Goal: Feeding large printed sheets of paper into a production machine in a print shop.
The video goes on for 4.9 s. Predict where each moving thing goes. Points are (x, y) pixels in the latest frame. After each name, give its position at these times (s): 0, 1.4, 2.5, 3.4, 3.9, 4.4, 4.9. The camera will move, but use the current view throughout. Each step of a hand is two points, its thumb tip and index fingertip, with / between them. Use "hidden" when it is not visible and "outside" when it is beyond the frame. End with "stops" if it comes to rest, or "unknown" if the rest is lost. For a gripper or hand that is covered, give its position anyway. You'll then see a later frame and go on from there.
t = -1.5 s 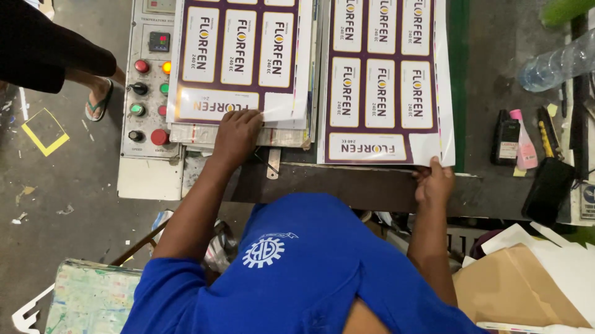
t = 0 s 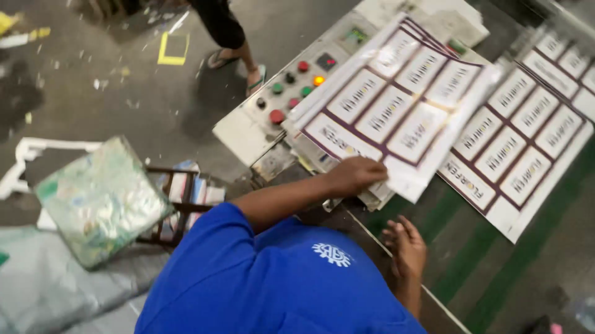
printed FLORFEN label sheet: (395, 107) (468, 204) (483, 171) (530, 153) stops
printed FLORFEN label sheet: hidden (386, 97) (453, 97) (486, 95) (475, 166) (495, 222) (492, 225)
printed FLORFEN label sheet: hidden hidden hidden (435, 93) (435, 93) (435, 93) (450, 111)
left hand: (372, 183)/(383, 177) (364, 168)/(362, 156) (360, 139)/(360, 137) (374, 196)/(388, 190) (364, 189)/(369, 185) (351, 158)/(357, 138) (351, 136)/(351, 138)
right hand: (401, 228)/(401, 220) (477, 295)/(474, 282) (479, 248)/(475, 244) (396, 231)/(399, 221) (416, 272)/(416, 266) (450, 327)/(452, 322) (444, 322)/(444, 317)

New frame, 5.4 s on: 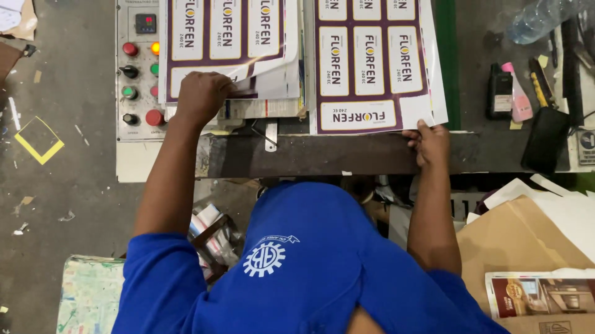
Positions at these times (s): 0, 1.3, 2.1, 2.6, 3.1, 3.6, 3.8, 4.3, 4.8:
printed FLORFEN label sheet: (375, 56) outside outside outside outside hidden hidden hidden hidden
printed FLORFEN label sheet: (231, 42) (189, 52) (289, 94) (398, 87) (398, 104) (383, 68) (379, 66) (370, 48) (375, 32)
printed FLORFEN label sheet: hidden outside outside outside (234, 25) (230, 27) (231, 46) (224, 42) (227, 36)
left hand: (232, 87)/(228, 88) (282, 128)/(292, 112) (298, 138)/(300, 125) (267, 111)/(260, 89) (244, 81)/(243, 85) (232, 88)/(237, 90) (228, 85)/(229, 90) (221, 87)/(221, 88) (252, 94)/(256, 89)
right hand: (420, 120)/(418, 120) (347, 133)/(346, 123) (374, 161)/(370, 160) (442, 179)/(441, 175) (443, 183)/(441, 180) (411, 153)/(408, 150) (406, 135)/(403, 132) (399, 99)/(394, 102) (353, 136)/(351, 129)

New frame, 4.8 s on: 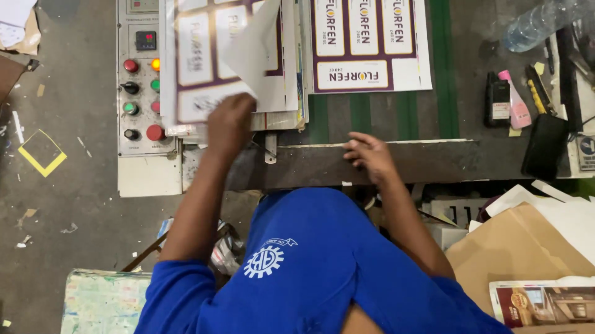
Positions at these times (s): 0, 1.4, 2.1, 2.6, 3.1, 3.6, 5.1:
printed FLORFEN label sheet: (221, 58) (373, 96) (375, 79) (367, 58) (350, 43) (347, 9) outside
printed FLORFEN label sheet: hidden (225, 45) (227, 46) (223, 45) (202, 25) (206, 36) (338, 44)
left hand: (249, 109)/(253, 103) (256, 112)/(250, 108) (236, 94)/(233, 98) (234, 91)/(232, 93) (220, 85)/(220, 87) (224, 98)/(222, 96) (260, 106)/(258, 89)
right hand: (353, 143)/(351, 135) (431, 171)/(430, 166) (422, 163)/(420, 160) (411, 133)/(409, 133) (408, 125)/(413, 117) (366, 83)/(383, 63) (402, 111)/(397, 98)

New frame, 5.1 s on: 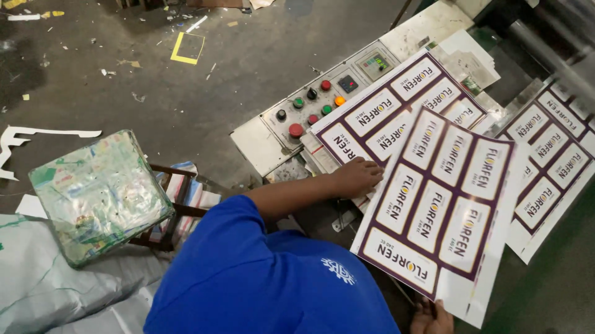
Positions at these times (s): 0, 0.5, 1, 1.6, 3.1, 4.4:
printed FLORFEN label sheet: (439, 212) (446, 235) (454, 262) (463, 236) (574, 176) (574, 176)
printed FLORFEN label sheet: (390, 113) (400, 122) (407, 127) (400, 145) (431, 142) (482, 255)
printed FLORFEN label sheet: hidden hidden hidden hidden (335, 123) (408, 127)
left hand: (370, 189)/(381, 180) (368, 190)/(368, 183) (376, 167)/(372, 165) (368, 169)/(364, 167) (382, 214)/(393, 211) (357, 183)/(357, 182)

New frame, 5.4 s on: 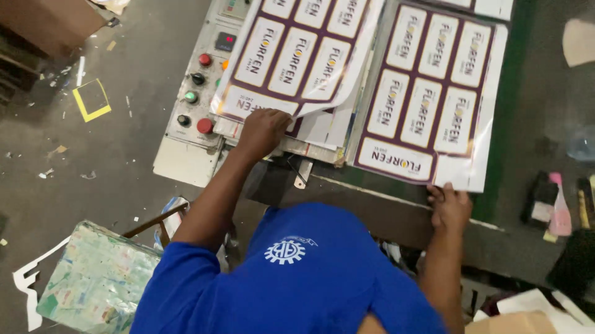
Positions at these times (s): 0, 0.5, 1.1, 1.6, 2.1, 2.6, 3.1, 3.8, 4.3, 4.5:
printed FLORFEN label sheet: (428, 97) (458, 74) (431, 18) (431, 18) (431, 18) (431, 18) (431, 18) hidden hidden hidden
printed FLORFEN label sheet: (296, 58) (302, 55) (295, 37) (305, 63) (314, 111) (391, 120) (422, 133) (429, 106) (438, 76) (439, 70)
printed FLORFEN label sheet: hidden hidden hidden (291, 47) (291, 47) (291, 47) (291, 47) (292, 73) (297, 58) (267, 56)
left hand: (289, 123)/(286, 122) (287, 127)/(285, 125) (285, 123)/(285, 119) (341, 168)/(340, 157) (330, 169)/(330, 162) (311, 139)/(315, 130) (296, 132)/(297, 128) (295, 121)/(292, 121) (282, 114)/(281, 112) (275, 102)/(274, 98)
right hand: (447, 183)/(449, 178) (454, 156)/(452, 153) (456, 143)/(458, 138) (351, 161)/(348, 155) (389, 188)/(390, 182) (451, 208)/(451, 205) (465, 229)/(462, 228) (452, 182)/(448, 179) (455, 153)/(454, 149) (433, 169)/(436, 163)

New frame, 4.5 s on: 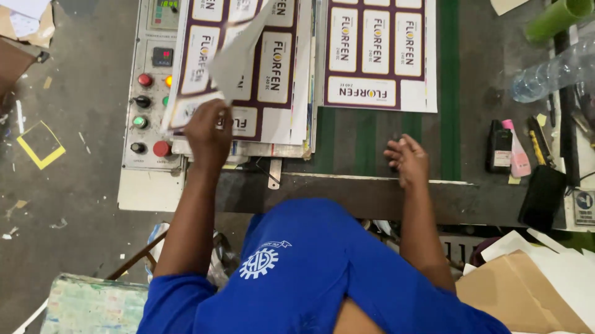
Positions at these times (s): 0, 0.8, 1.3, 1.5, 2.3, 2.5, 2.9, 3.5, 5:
printed FLORFEN label sheet: (212, 60) (253, 96) (356, 94) (385, 100) (395, 102) (394, 87) (388, 69) stops
printed FLORFEN label sheet: (270, 74) (270, 74) (270, 74) (270, 74) (262, 65) (261, 61) (255, 58) (273, 63) hidden
left hand: (230, 108)/(228, 105) (319, 183)/(318, 170) (279, 140)/(276, 124) (273, 145)/(264, 115) (266, 125)/(256, 126) (258, 120)/(253, 121) (245, 112)/(242, 112) (319, 153)/(319, 144) (289, 124)/(277, 100)
right hand: (401, 140)/(403, 133) (338, 163)/(333, 165) (412, 176)/(412, 177) (433, 188)/(432, 186) (428, 180)/(426, 179) (427, 163)/(423, 162) (423, 166)/(422, 160) (331, 141)/(326, 140) unknown

